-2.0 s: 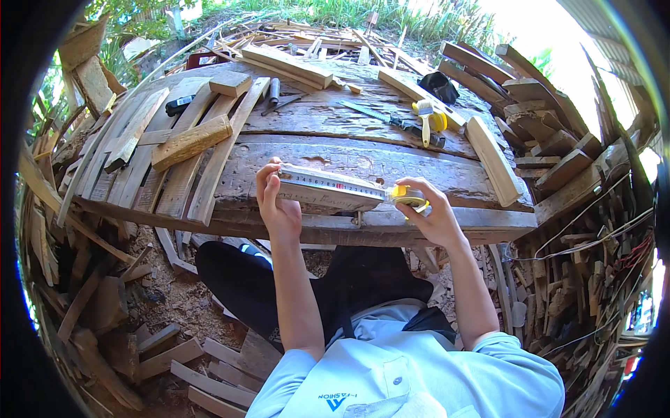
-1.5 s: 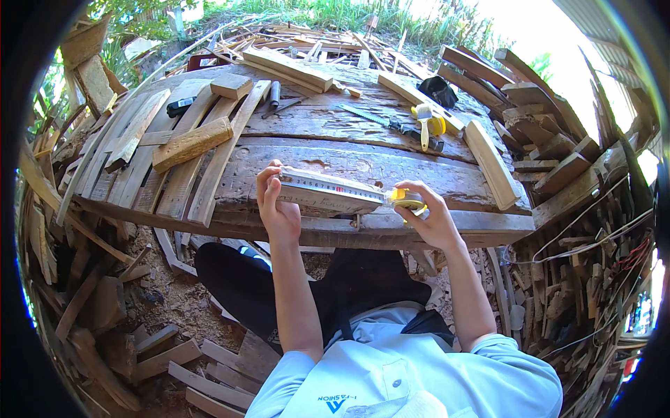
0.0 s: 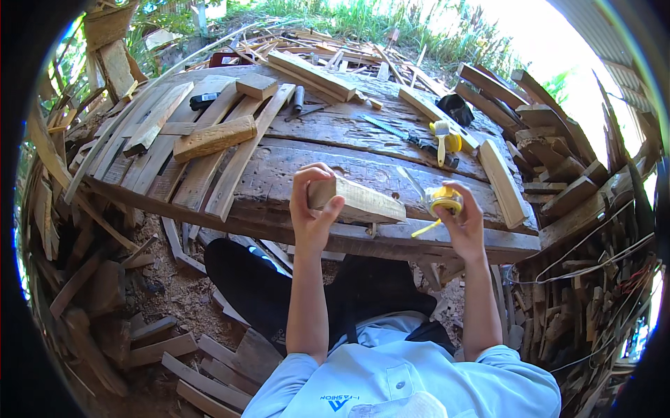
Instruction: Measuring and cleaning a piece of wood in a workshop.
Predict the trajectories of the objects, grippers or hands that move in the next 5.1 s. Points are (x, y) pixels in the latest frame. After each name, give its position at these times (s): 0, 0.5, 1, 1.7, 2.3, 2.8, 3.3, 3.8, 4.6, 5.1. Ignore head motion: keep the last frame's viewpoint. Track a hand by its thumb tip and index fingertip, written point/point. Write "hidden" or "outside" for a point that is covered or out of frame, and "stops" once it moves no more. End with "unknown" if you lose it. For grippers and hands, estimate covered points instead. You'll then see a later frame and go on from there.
short wooden block: (356, 201) (408, 197) (384, 199) (357, 208) (354, 208) (357, 209) (352, 213) (350, 213) (352, 201) (392, 201)
yellow and clear tape measure: (444, 201) (465, 188) (432, 213) (412, 231) (416, 231) (429, 239) (413, 259) (411, 264) (428, 245) (455, 197)
left hand: (343, 198)/(326, 178) (421, 206)/(417, 174) (412, 209)/(391, 176) (334, 190)/(321, 170) (323, 180)/(318, 172) (309, 177)/(307, 172) (302, 180)/(303, 177) (299, 181)/(302, 181) (330, 177)/(312, 171) (421, 221)/(402, 183)
right hand: (433, 211)/(441, 188) (449, 204)/(463, 169) (418, 227)/(433, 197) (401, 242)/(408, 216) (406, 241)/(412, 217) (419, 248)/(423, 225) (401, 263)/(402, 244) (398, 269)/(398, 249) (412, 256)/(422, 229) (439, 207)/(453, 181)

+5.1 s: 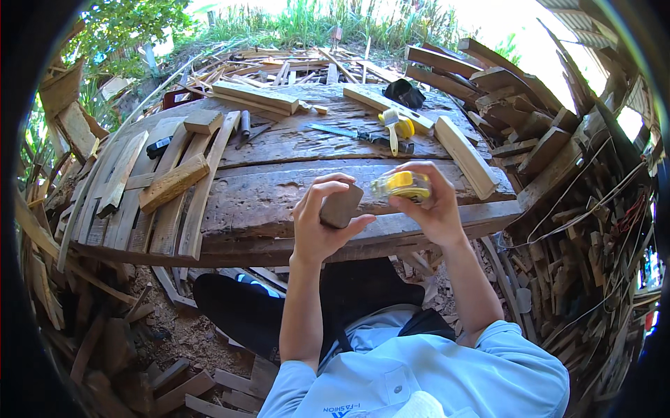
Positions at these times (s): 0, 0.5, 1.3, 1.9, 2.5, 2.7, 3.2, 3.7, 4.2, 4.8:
short wooden block: (340, 206) (297, 212) (273, 226) (276, 227) (275, 227) (274, 229) (280, 228) (278, 227) (281, 228) (277, 221)
yellow and clear tape measure: (405, 186) (351, 207) (337, 214) (343, 213) (342, 217) (339, 219) (340, 219) (340, 218) (343, 218) (351, 209)
left hand: (375, 219)/(346, 186) (330, 208)/(304, 190) (226, 205)/(226, 200) (224, 204)/(228, 201) (223, 205)/(229, 200) (223, 206)/(228, 202) (228, 201)/(231, 200) (228, 202)/(232, 199) (231, 201)/(235, 200) (232, 205)/(233, 195)
right hand: (390, 201)/(399, 171) (339, 221)/(341, 193) (329, 227)/(327, 207) (335, 221)/(335, 203) (331, 228)/(331, 213) (329, 231)/(329, 213) (329, 231)/(332, 212) (328, 230)/(332, 212) (332, 229)/(335, 214) (340, 221)/(338, 202)

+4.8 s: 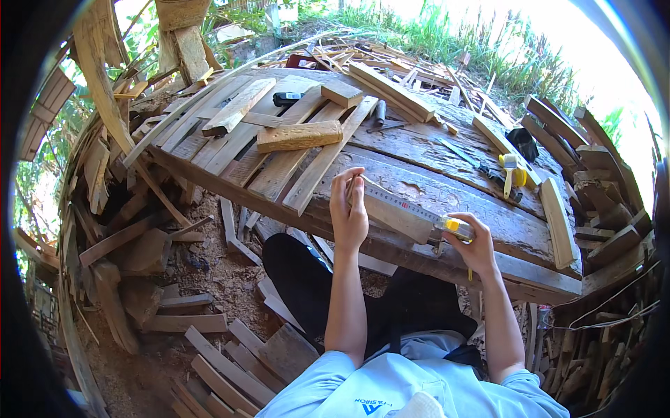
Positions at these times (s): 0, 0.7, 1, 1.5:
short wooden block: (394, 213) (422, 211) (436, 208) (454, 213)
yellow and clear tape measure: (459, 229) (449, 186) (476, 183) hidden
left hand: (357, 181)/(360, 172) (402, 189)/(402, 178) (422, 173)/(425, 166) (456, 173)/(452, 170)
right hand: (444, 236)/(450, 218) (447, 199)/(434, 175) (468, 194)/(457, 167) unknown

